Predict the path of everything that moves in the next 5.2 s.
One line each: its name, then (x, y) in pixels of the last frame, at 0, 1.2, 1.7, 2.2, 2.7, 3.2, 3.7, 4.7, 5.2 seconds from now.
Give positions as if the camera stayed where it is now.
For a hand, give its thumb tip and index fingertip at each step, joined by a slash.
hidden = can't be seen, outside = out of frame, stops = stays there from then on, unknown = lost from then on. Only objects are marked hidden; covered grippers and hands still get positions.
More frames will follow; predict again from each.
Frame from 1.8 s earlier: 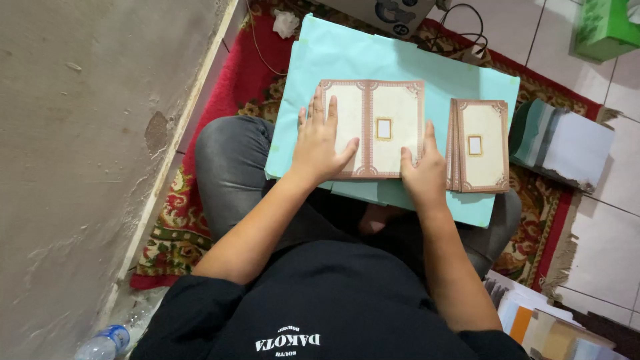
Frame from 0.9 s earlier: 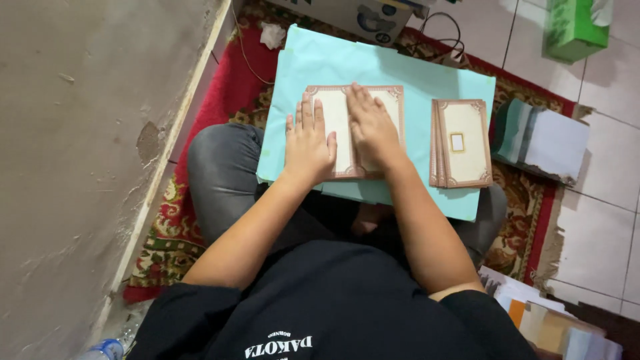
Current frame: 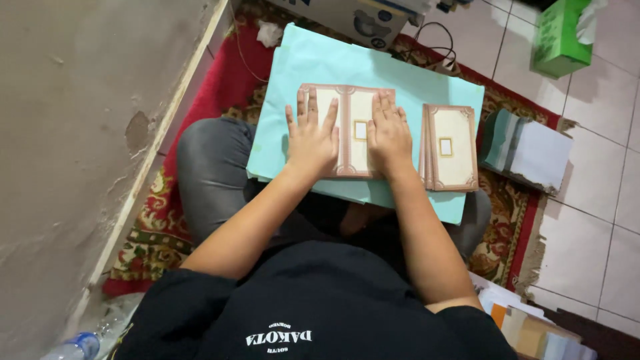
left hand: (337, 129)/(336, 101) (336, 131)/(323, 98) (334, 131)/(323, 98) (357, 114)/(359, 88) (325, 117)/(320, 88) (326, 118)/(323, 88) (323, 119)/(321, 90) (356, 122)/(355, 94) (339, 130)/(333, 99)
right hand: (369, 123)/(374, 96) (344, 118)/(344, 88) (344, 112)/(344, 84) (369, 125)/(382, 100) (355, 136)/(361, 107) (341, 112)/(339, 83) (332, 116)/(335, 87) (364, 130)/(381, 104) (340, 159)/(343, 125)

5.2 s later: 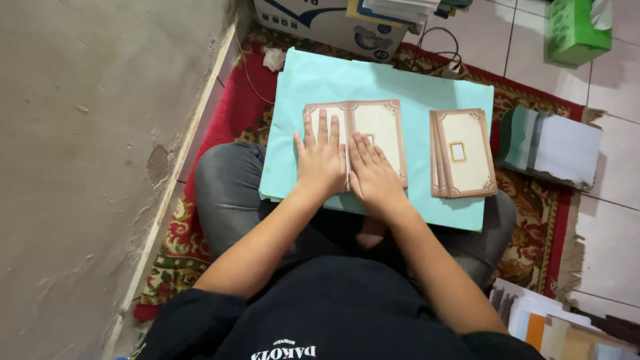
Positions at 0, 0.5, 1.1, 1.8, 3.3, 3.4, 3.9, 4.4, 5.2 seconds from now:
cream folded card with brown ornate border: (464, 152) (464, 152) (464, 152) (464, 152) (464, 150) (464, 148) (363, 137) (356, 145) (354, 146)
left hand: (345, 147)/(336, 118) (345, 148)/(340, 119) (362, 135)/(357, 107) (343, 156)/(337, 126) (340, 155)/(336, 124) (340, 157)/(336, 126) (311, 140)/(314, 119) (331, 145)/(318, 118) (339, 154)/(323, 121)
right hand: (349, 174)/(349, 141) (370, 138)/(384, 110) (372, 154)/(386, 123) (343, 134)/(340, 108) (456, 171)/(495, 162) (467, 171)/(492, 165) (420, 149)/(424, 134) (393, 164)/(415, 136) (392, 168)/(409, 139)

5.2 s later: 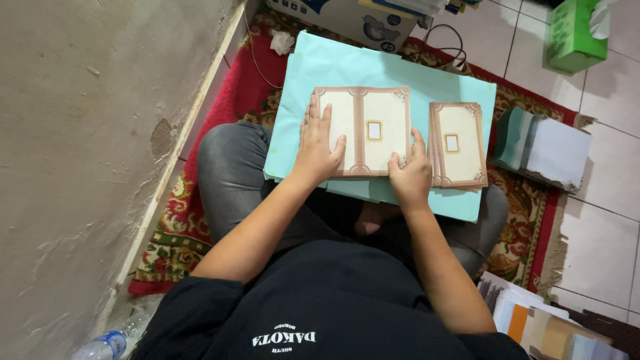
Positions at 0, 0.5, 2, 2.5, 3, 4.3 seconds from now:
left hand: (344, 140)/(330, 106) (344, 139)/(329, 106) (352, 143)/(331, 105) (351, 139)/(335, 106) (348, 138)/(332, 106) (344, 123)/(344, 97)
right hand: (395, 157)/(414, 128) (396, 158)/(413, 130) (355, 155)/(356, 128) (357, 152)/(353, 119) (381, 120)/(390, 95) (350, 119)/(355, 89)

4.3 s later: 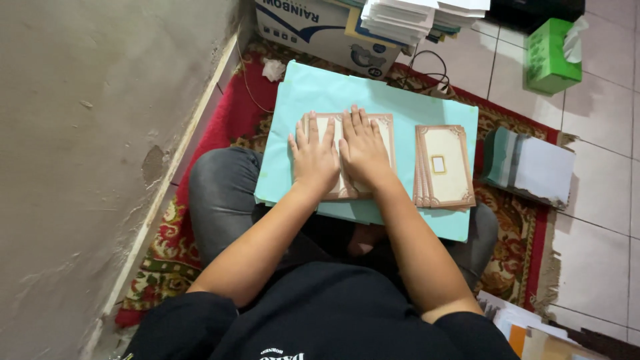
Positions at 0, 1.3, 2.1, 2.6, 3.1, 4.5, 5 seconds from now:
cream folded card with brown ornate border: (445, 165) (445, 165) (445, 165) (445, 165) (452, 163) (351, 154) (351, 155)
left hand: (334, 146)/(333, 121) (358, 133)/(354, 106) (359, 132)/(355, 106) (342, 174)/(348, 147) (342, 176)/(349, 148) (333, 159)/(312, 126) (335, 162)/(313, 128)
right hand: (340, 142)/(344, 113) (368, 158)/(387, 133) (367, 161)/(387, 132) (403, 174)/(410, 155) (443, 184)/(482, 172) (389, 172)/(405, 146) (389, 173)/(402, 148)

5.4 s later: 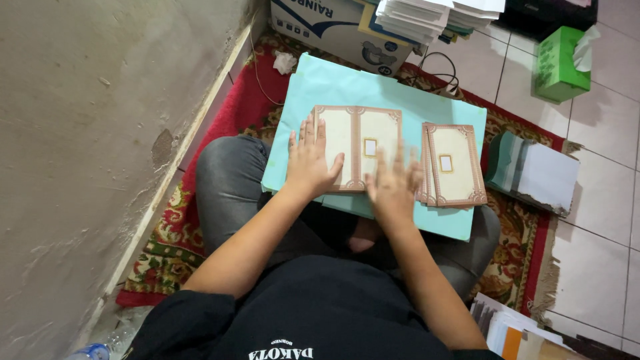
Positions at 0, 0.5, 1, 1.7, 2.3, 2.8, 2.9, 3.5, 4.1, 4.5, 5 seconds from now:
left hand: (343, 156)/(322, 121) (345, 156)/(320, 121) (344, 158)/(321, 122) (341, 158)/(320, 123) (367, 159)/(368, 131) (360, 169)/(354, 137) (358, 170)/(355, 139) (360, 156)/(356, 127) (360, 167)/(357, 138) (367, 141)/(367, 118) (350, 175)/(365, 159)
right hand: (369, 174)/(380, 148) (352, 162)/(353, 133) (347, 136)/(348, 110) (372, 144)/(377, 119) (372, 144)/(378, 121) (366, 175)/(370, 148) (364, 165)/(366, 138) (373, 142)/(376, 118) (373, 153)/(375, 126) (373, 155)/(375, 126) (395, 168)/(392, 146)

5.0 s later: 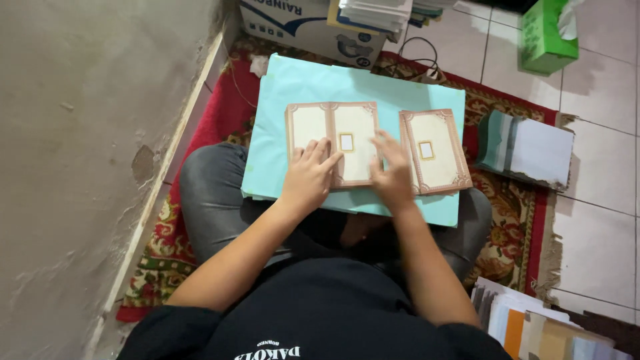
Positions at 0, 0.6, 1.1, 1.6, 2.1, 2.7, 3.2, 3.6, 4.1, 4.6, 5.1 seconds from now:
cream folded card with brown ornate border: (435, 150) (433, 150) (422, 149) (343, 140) (338, 142) stops
left hand: (330, 172)/(343, 154) (328, 160)/(336, 147) (303, 157)/(310, 133) (275, 144)/(280, 122) (308, 154)/(296, 122) (317, 155)/(298, 127) (318, 155)/(298, 127) (316, 154)/(299, 127) (329, 142)/(315, 118) (348, 162)/(342, 132) (344, 132)/(336, 104)
right hand: (375, 159)/(369, 138) (421, 173)/(457, 161) (436, 162)/(454, 156) (384, 152)/(393, 131) (375, 152)/(387, 131) (374, 156)/(384, 134) (335, 136)/(328, 109) (336, 143)/(326, 117) (356, 140)/(358, 115) stops

